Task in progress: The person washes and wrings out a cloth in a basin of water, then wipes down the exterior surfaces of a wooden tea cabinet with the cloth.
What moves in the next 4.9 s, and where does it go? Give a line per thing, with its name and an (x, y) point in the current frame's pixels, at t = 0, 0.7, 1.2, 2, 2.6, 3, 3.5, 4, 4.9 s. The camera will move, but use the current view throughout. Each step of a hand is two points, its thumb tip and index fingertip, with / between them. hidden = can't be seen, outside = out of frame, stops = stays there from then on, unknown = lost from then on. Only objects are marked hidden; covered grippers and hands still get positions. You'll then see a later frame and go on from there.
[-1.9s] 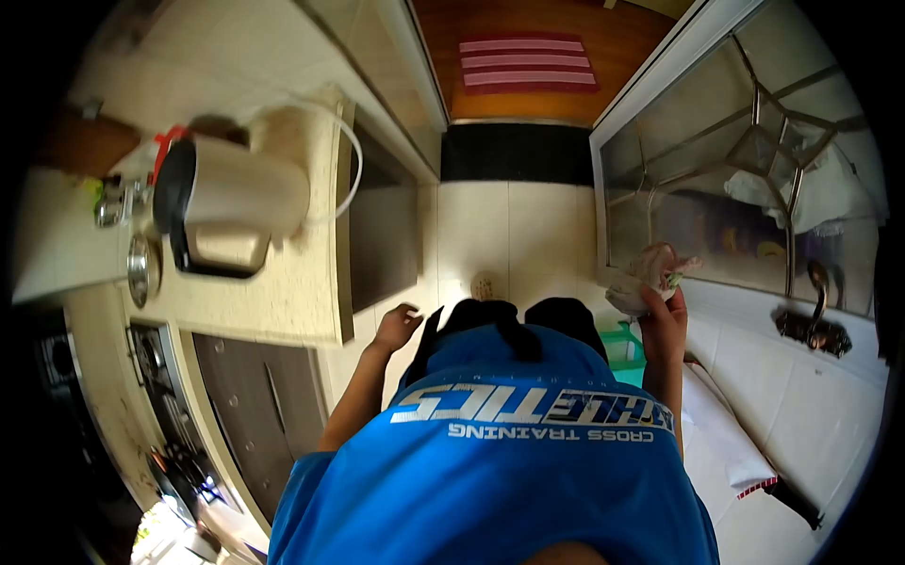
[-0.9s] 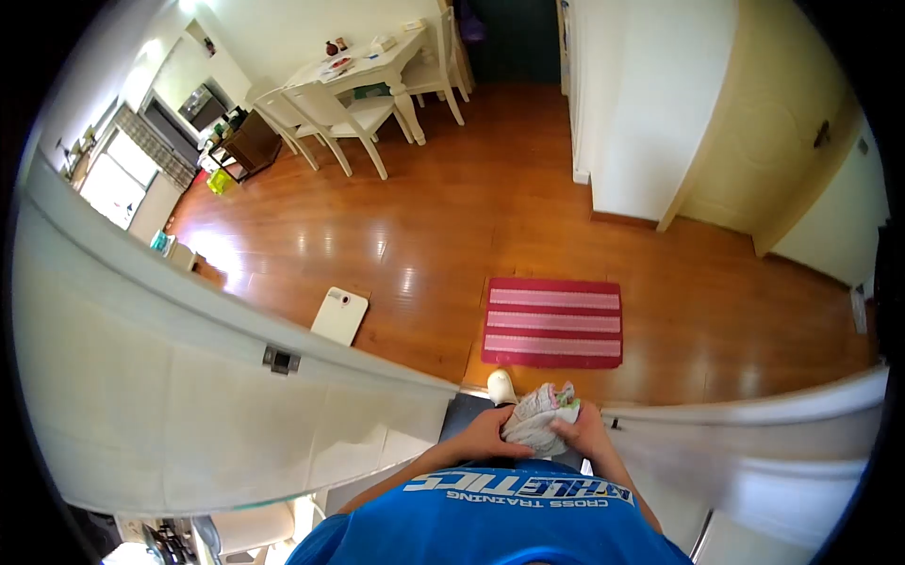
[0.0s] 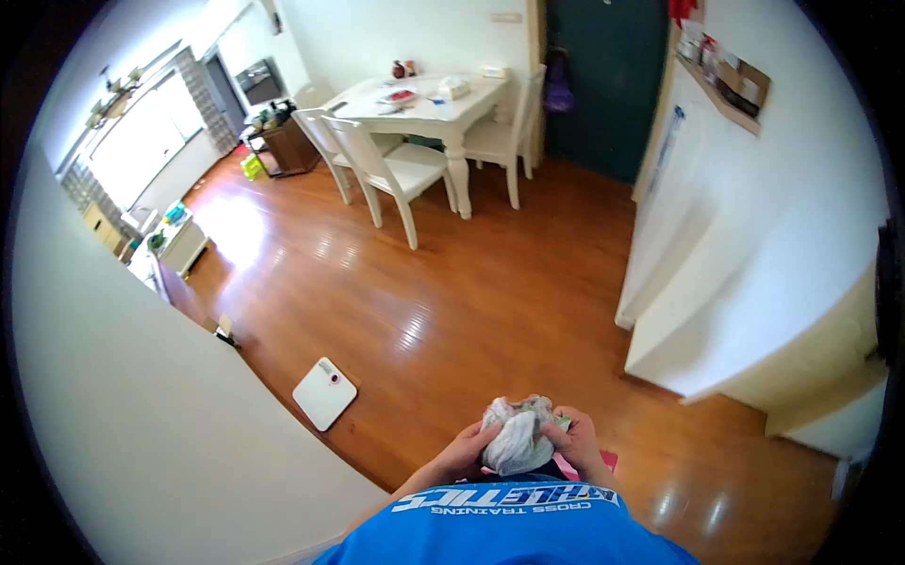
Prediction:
white patterned cloth: (519, 435) (398, 286) (319, 237) (234, 252) (242, 193) (235, 191) (229, 189) (253, 161) (273, 129)
left hand: (499, 425)/(515, 426) (400, 297)/(387, 285) (313, 234)/(311, 239) (236, 248)/(227, 254) (243, 194)/(240, 195) (243, 231)/(238, 239) (232, 188)/(228, 191) (252, 160)/(251, 164) (273, 130)/(274, 129)
right hand: (545, 425)/(547, 426) (407, 267)/(408, 267) (377, 210)/(380, 213) (296, 190)/(299, 191) (280, 169)/(283, 170) (276, 151)/(278, 151) (269, 144)/(271, 145) (277, 133)/(279, 133) (282, 121)/(284, 121)

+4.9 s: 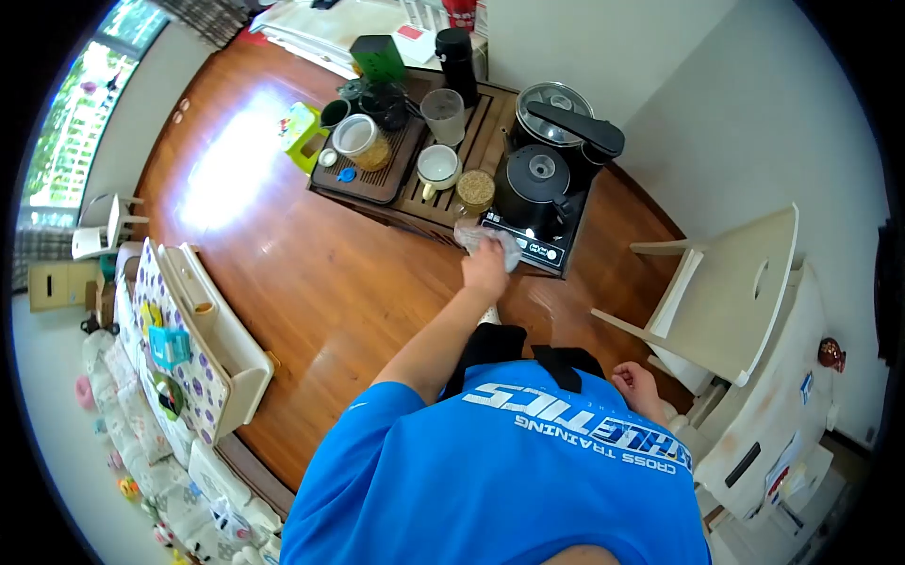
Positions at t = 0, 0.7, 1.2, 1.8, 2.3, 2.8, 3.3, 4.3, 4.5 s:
white patterned cloth: (488, 242) (469, 292) (471, 250) (447, 237) (433, 231) (425, 229) (431, 229) (451, 240) (456, 243)
wooden tea cabinet: (452, 177) (452, 177) (452, 177) (445, 190) (455, 192) (463, 193) (463, 190) (477, 195) (482, 196)
left hand: (501, 274)/(495, 248) (477, 312)/(466, 292) (480, 249)/(461, 231) (450, 235)/(436, 216) (435, 233)/(428, 218) (423, 228)/(413, 221) (432, 228)/(420, 222) (449, 242)/(445, 232) (452, 245)/(447, 237)
right hand: (614, 378)/(617, 374) (600, 268)/(602, 265) (574, 222)/(581, 223) (575, 226)/(580, 218) (578, 216)/(582, 208) (588, 228)/(592, 221) (586, 217)/(592, 213) (602, 218)/(607, 211) (601, 211)/(607, 206)

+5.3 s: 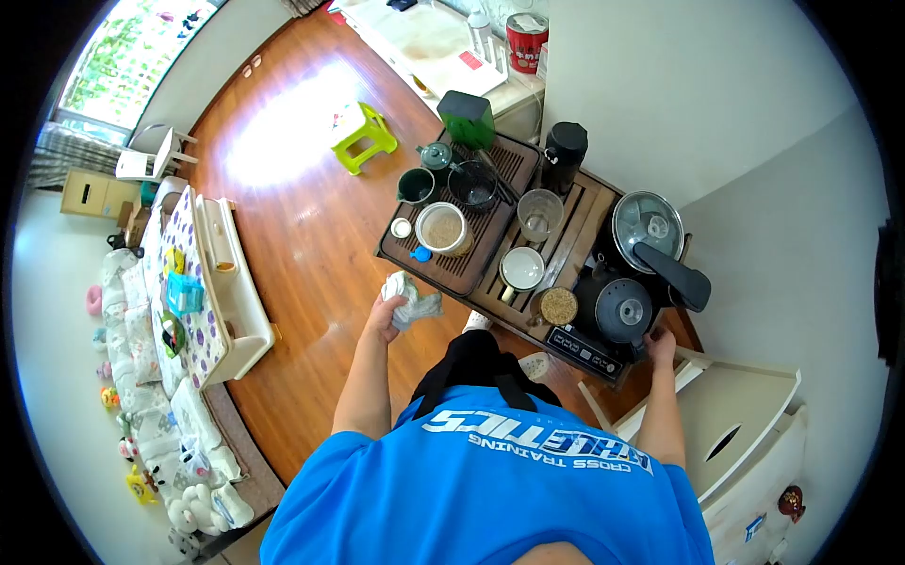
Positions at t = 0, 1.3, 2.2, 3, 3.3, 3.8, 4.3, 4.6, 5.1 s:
white patterned cloth: (409, 298) (434, 230) (435, 203) (433, 215) (433, 218) (458, 242) (483, 314) (394, 298) (359, 377)
wooden tea cabinet: (532, 258) (550, 248) stops
left hand: (405, 300)/(404, 279) (431, 230)/(436, 217) (434, 202)/(440, 194) (431, 212)/(439, 202) (430, 215)/(440, 206) (457, 261)/(461, 229) (457, 330)/(480, 319) (393, 310)/(393, 288) (354, 391)/(354, 373)
right hand: (645, 336)/(652, 330) (639, 351)/(640, 353) (611, 366)/(617, 368) (614, 366)/(621, 366) (619, 365)/(621, 366) (590, 396)/(591, 395) (523, 430)/(521, 430) (537, 436)/(537, 432) (506, 494)/(501, 496)

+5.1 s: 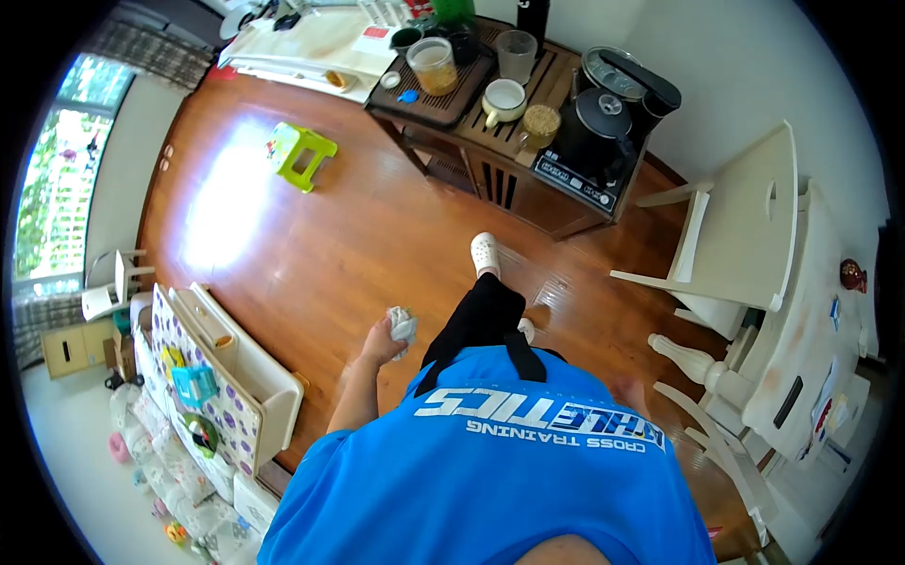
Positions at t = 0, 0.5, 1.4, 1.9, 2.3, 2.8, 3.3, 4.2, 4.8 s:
white patterned cloth: (402, 326) (359, 393) (313, 387) (426, 345) (602, 185) (517, 165) (470, 140) (425, 121) (430, 112)
left hand: (404, 343)/(395, 326) (368, 404)/(358, 388) (317, 390)/(310, 371) (374, 372)/(376, 319) (351, 353)/(349, 349) (360, 383)/(357, 378) (338, 332)/(334, 327) (298, 260)/(298, 259) (317, 217)/(317, 217)
right hand: (616, 378)/(612, 384) (598, 385)/(596, 387) (499, 411)/(502, 408) (428, 330)/(431, 312) (583, 189)/(607, 180) (510, 187)/(517, 163) (466, 165)/(470, 140) (421, 133)/(429, 110) (430, 130)/(429, 108)

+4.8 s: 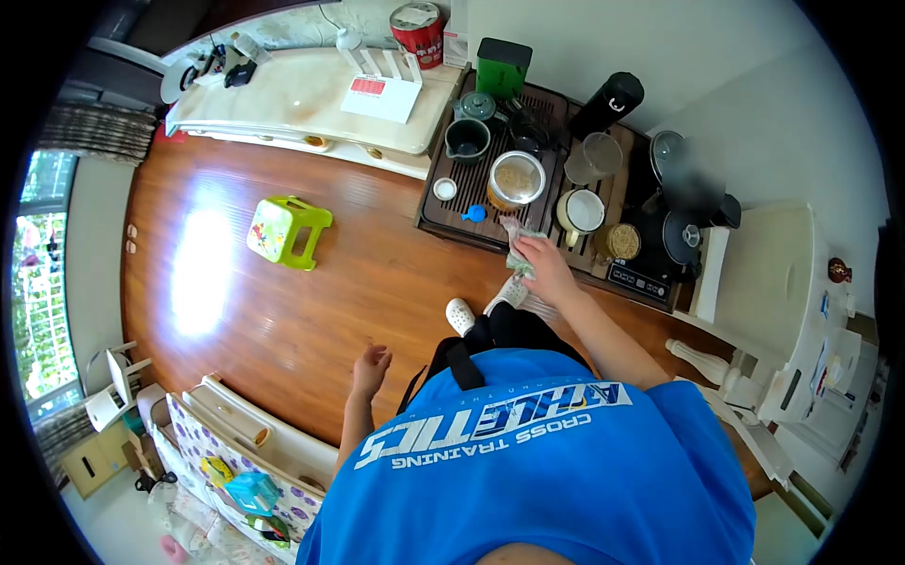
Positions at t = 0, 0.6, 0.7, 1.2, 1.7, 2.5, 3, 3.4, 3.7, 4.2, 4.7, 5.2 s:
white patterned cloth: (519, 249) (554, 272) (561, 272) (513, 264) (476, 236) (466, 238) (534, 366) (530, 420) (498, 409) (469, 370) (479, 368) (463, 385)
small blue scoop: (475, 213) (472, 217) (472, 217) (474, 256) (475, 281) (477, 307) (477, 307) (477, 307) (477, 307) (477, 307) (479, 319) (485, 289)
small white cap: (445, 188) (445, 188) (445, 188) (447, 188) (449, 187) (464, 195) stops
left hand: (387, 355)/(381, 350) (483, 230)/(489, 210) (483, 226)/(489, 209) (460, 191)/(458, 181) (439, 206)/(449, 191) (447, 216)/(463, 201) (417, 269)/(426, 250) (416, 355)/(422, 343) (417, 363)/(418, 358) (462, 321)/(465, 316) (478, 322)/(481, 321) (479, 291)/(477, 284)
right hand: (523, 272)/(517, 245) (561, 281)/(557, 258) (563, 282)/(560, 258) (517, 273)/(518, 251) (475, 253)/(478, 226) (468, 264)/(463, 231) (536, 363)/(546, 349) (536, 414)/(538, 407) (509, 404)/(506, 398) (476, 369)/(475, 365) (486, 368)/(485, 365) (469, 378)/(470, 379)

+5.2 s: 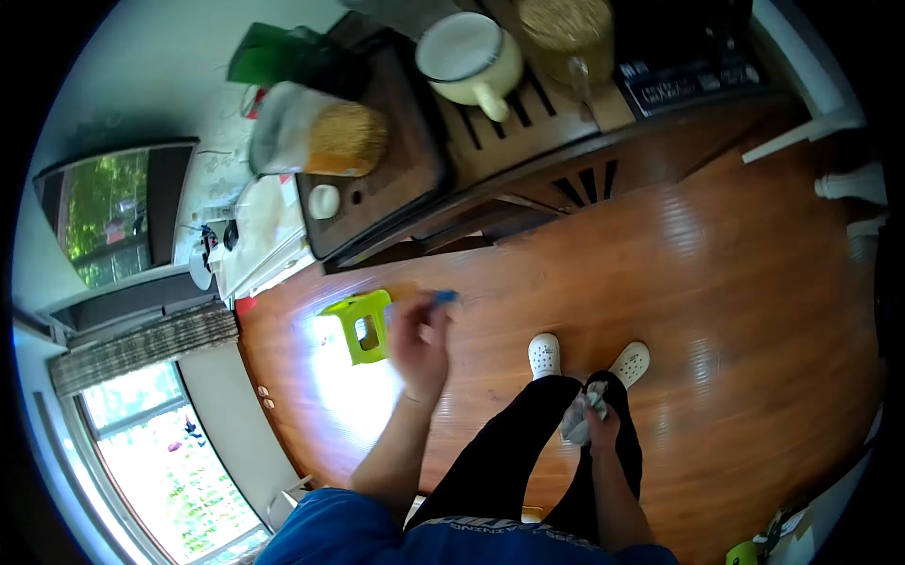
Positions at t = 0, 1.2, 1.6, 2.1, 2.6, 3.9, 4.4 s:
white patterned cloth: (583, 414) outside outside outside hidden hidden hidden
small blue scoop: (444, 297) (375, 205) (375, 205) (375, 205) hidden hidden hidden
left hand: (440, 306)/(424, 297) (390, 477)/(393, 462) (394, 522)/(397, 512) outside outside unknown
right hand: (586, 403)/(593, 400) outside/(541, 547) outside unknown

